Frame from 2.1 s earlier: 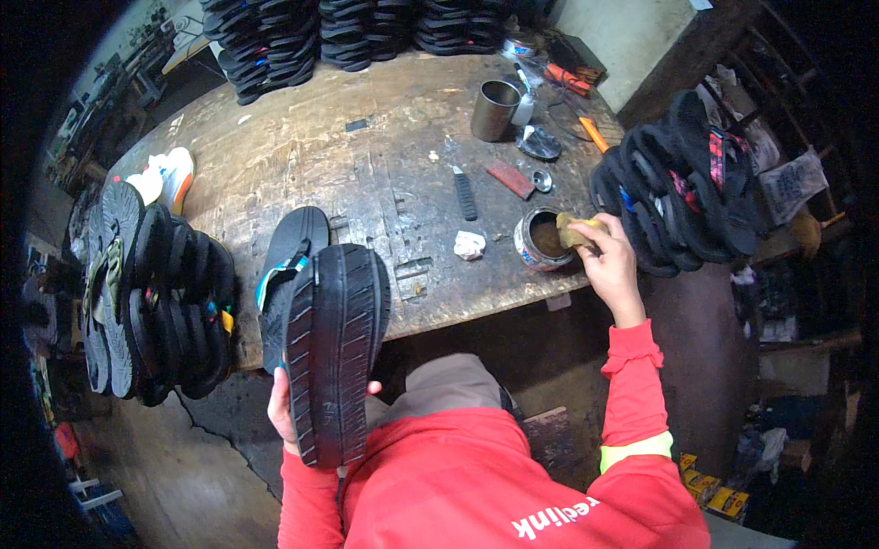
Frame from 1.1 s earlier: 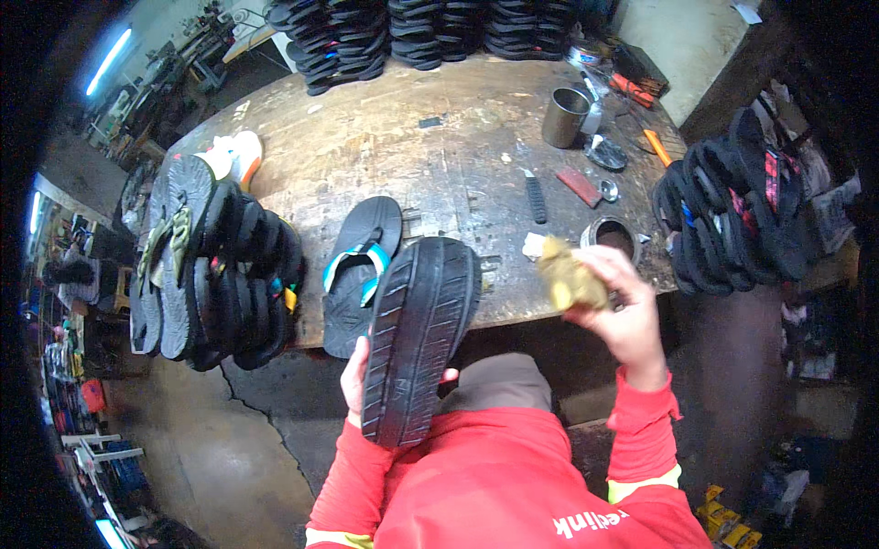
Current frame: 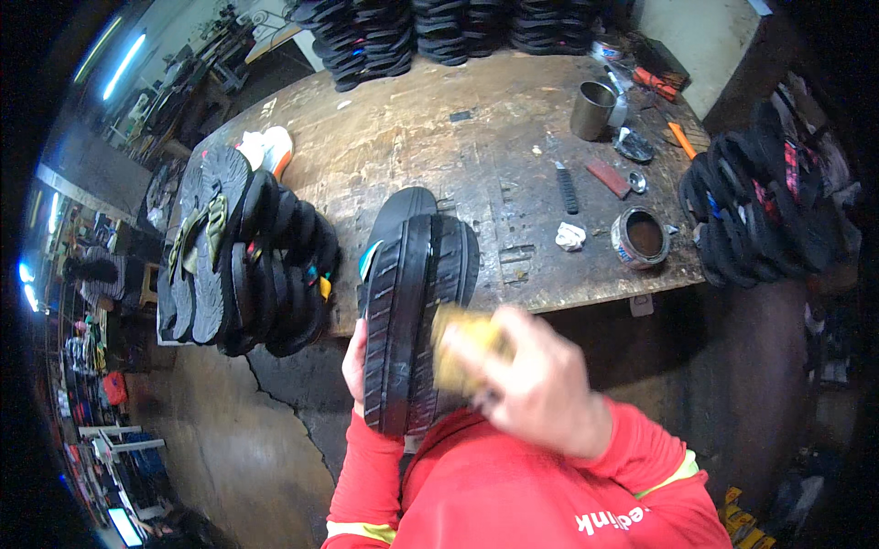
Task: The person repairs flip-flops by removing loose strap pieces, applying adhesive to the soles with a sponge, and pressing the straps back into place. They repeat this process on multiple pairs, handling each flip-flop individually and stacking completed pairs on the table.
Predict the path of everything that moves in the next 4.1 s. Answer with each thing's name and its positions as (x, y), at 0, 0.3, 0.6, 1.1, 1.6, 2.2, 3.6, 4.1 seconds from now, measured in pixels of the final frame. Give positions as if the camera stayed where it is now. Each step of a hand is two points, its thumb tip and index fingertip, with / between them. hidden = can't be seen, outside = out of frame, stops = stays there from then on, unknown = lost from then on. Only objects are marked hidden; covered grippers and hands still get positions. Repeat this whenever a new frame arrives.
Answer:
black flip-flop with blue strap: (416, 323) (428, 359) (423, 356) (425, 338) (437, 313) (427, 311) (497, 321) (500, 324)
yellow sponge: (467, 349) (513, 238) (516, 270) (518, 292) (443, 392) (440, 438) (531, 188) (531, 188)
small red-handled thread snips: hidden hidden hidden hidden hidden hidden (514, 245) (502, 284)
left hand: (360, 320)/(407, 291) (358, 359)/(408, 328) (354, 351)/(407, 322) (379, 320)/(415, 293) (399, 299)/(440, 272) (386, 288)/(426, 262) (499, 370)/(510, 353) (503, 370)/(515, 351)
right hand: (486, 389)/(454, 347) (511, 267)/(503, 232) (519, 318)/(501, 268) (500, 346)/(495, 281) (464, 392)/(431, 346) (464, 439)/(421, 404) (519, 261)/(513, 238) (514, 292)/(500, 279)

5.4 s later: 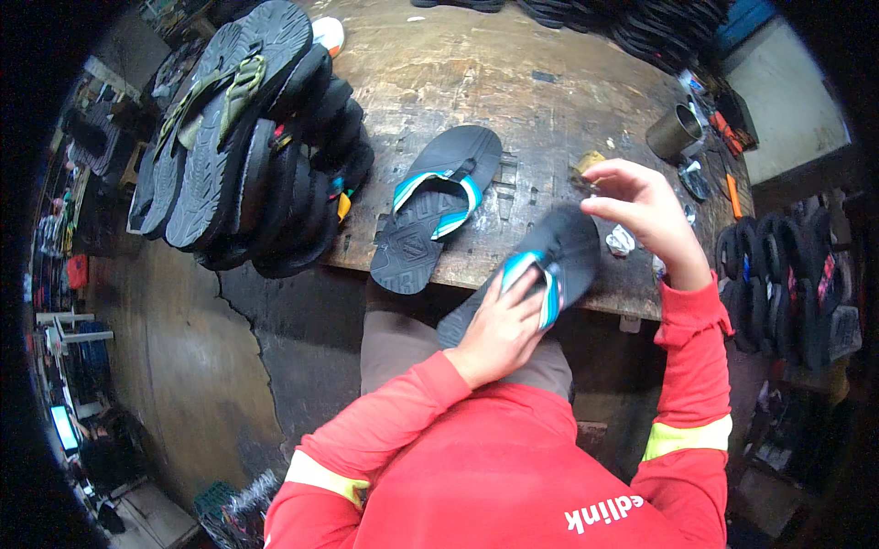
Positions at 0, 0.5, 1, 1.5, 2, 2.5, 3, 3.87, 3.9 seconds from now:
black flip-flop with blue strap: (536, 274) (519, 243) (508, 248) (510, 249) (519, 243) (518, 243) (518, 245) (529, 216) (532, 213)
small red-handled thread snips: hidden hidden (543, 371) (547, 361) (527, 353) (520, 354) (512, 356) (602, 356) (596, 358)
left hand: (542, 323)/(561, 296) (538, 289)/(535, 273) (534, 283)/(541, 261) (533, 286)/(542, 265) (532, 283)/(544, 264) (534, 284)/(544, 265) (534, 283)/(544, 264) (560, 268)/(562, 242) (561, 266)/(563, 238)
right hand: (584, 209)/(582, 186) (552, 364)/(553, 349) (537, 354)/(535, 344) (541, 355)/(540, 344) (548, 361)/(540, 345) (541, 368)/(535, 352) (530, 369)/(530, 352) (590, 365)/(596, 345) (583, 369)/(588, 349)

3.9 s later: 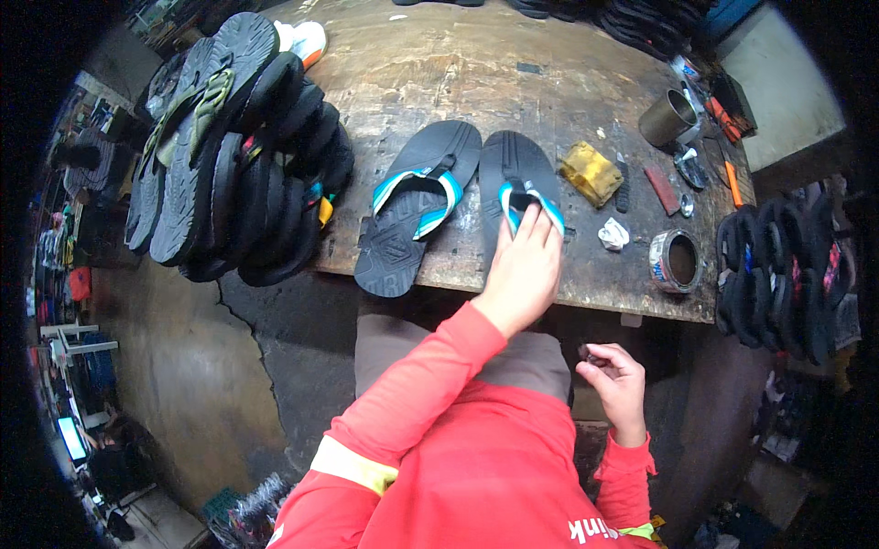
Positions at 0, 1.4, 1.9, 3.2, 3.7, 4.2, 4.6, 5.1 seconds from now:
black flip-flop with blue strap: (418, 206) (434, 241) (434, 247) (433, 246) (436, 246) (443, 237) (443, 249) (435, 244)
small red-handled thread snips: (592, 357) (515, 353) (506, 351) (489, 338) (486, 330) (544, 339) (587, 345) (622, 339)
left hand: (551, 263)/(552, 234) (446, 260)/(424, 224) (441, 268)/(430, 232) (440, 273)/(434, 236) (449, 271)/(438, 233) (491, 268)/(483, 230) (326, 338)/(330, 321) (467, 297)/(447, 249)
right hand: (578, 369)/(583, 348) (498, 330)/(500, 323) (494, 334)/(491, 327) (475, 323)/(479, 308) (476, 310)/(480, 296) (625, 296)/(623, 286) (593, 327)/(590, 315) (599, 324)/(604, 313)

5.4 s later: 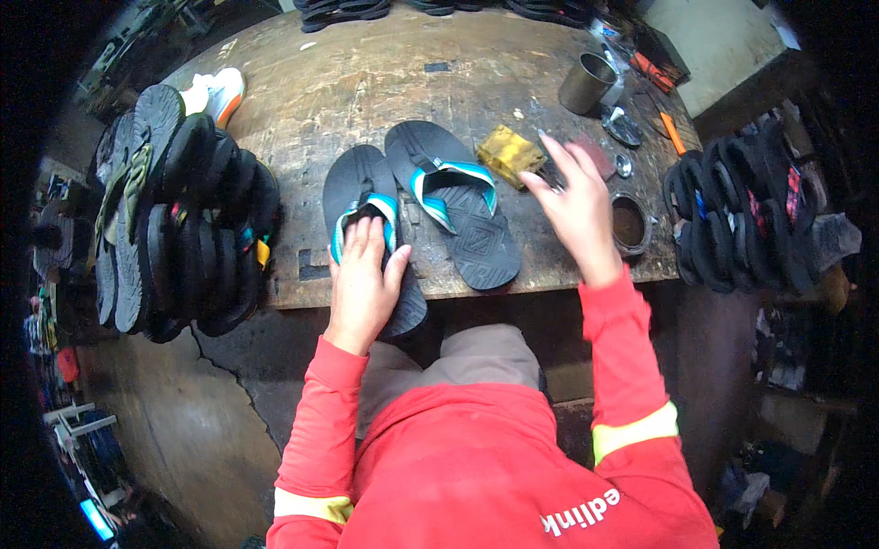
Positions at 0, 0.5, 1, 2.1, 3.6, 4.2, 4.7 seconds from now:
black flip-flop with blue strap: (452, 200) (452, 200) (452, 200) (452, 200) (431, 190) (456, 74) (447, 71)
black flip-flop with blue strap: (368, 231) (374, 233) (382, 235) (322, 279) (360, 206) (382, 87) (388, 88)
yellow sponge: (511, 155) (384, 297) (505, 229) (523, 250) (528, 245) (530, 254) (496, 183)
left hand: (396, 250)/(376, 218) (341, 243)/(347, 214) (366, 238)/(370, 207) (280, 303)/(325, 242) (417, 231)/(391, 215) (420, 84)/(410, 78) (401, 162)/(408, 131)
right hand: (530, 184)/(546, 147) (416, 317)/(371, 276) (506, 267)/(476, 216) (525, 274)/(539, 219) (505, 277)/(527, 231) (513, 280)/(528, 231) (493, 196)/(497, 163)

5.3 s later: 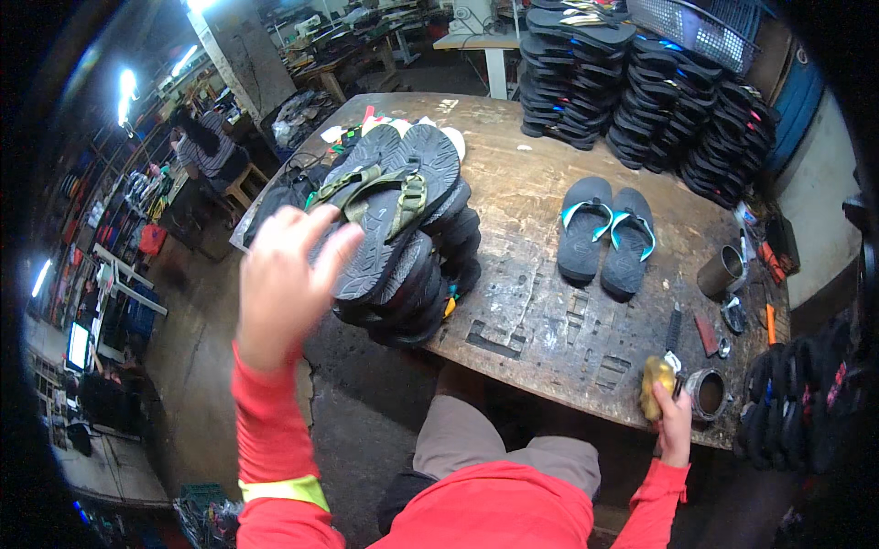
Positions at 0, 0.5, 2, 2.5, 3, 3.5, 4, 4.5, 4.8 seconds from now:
yellow sponge: (657, 387) (655, 426) (592, 429) (606, 340) (605, 398) (677, 358) (717, 398) (629, 369) (605, 362)
black flip-flop with olive strap: (398, 213) (383, 196) (607, 337) (607, 330) (611, 335) (608, 342) (608, 342) (610, 337) (611, 335)
black flip-flop with olive strap: (343, 185) (355, 162) (550, 313) (553, 324) stops
left hand: (367, 248)/(341, 220) (341, 169)/(344, 162) (588, 323)/(581, 323) (565, 417)/(590, 399) (565, 421)/(582, 399) (542, 417)/(543, 386) (532, 333)/(522, 304) (581, 424)/(593, 394) (570, 416)/(592, 395)
right hand: (658, 382)/(658, 370) (671, 424)/(659, 413) (594, 432)/(595, 408) (615, 365)/(614, 337) (611, 409)/(606, 386) (665, 387)/(679, 356) (715, 416)/(722, 393) (628, 393)/(640, 361) (614, 377)/(606, 352)

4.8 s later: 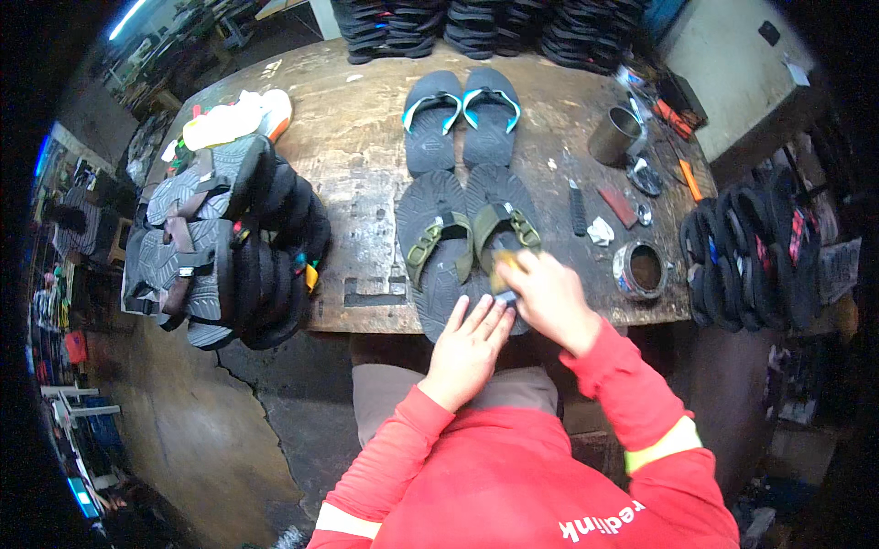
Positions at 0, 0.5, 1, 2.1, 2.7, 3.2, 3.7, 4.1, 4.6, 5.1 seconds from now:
yellow sponge: (508, 270) (527, 286) (446, 267) (652, 271) (480, 290) (478, 249) (457, 336) (492, 326) (436, 439) (435, 340)
black flip-flop with olive strap: (437, 251) (437, 252) (436, 249) (383, 280) (424, 315) (423, 340) (405, 320) (411, 340) (414, 302) (430, 325)
left hand: (494, 341)/(508, 310) (487, 351)/(486, 328) (437, 348)/(450, 322) (386, 302)/(378, 264) (372, 300)/(433, 281) (363, 331)/(427, 312) (347, 306)/(417, 286) (345, 335)/(417, 313) (363, 277)/(421, 254) (384, 306)/(437, 288)
right hand: (525, 283)/(505, 259) (534, 312)/(513, 277) (457, 284)/(449, 270) (658, 285)/(658, 266) (490, 339)/(487, 282) (487, 289)/(472, 249) (482, 384)/(451, 336) (510, 338)/(488, 287) (465, 463)/(421, 426) (458, 385)/(430, 339)

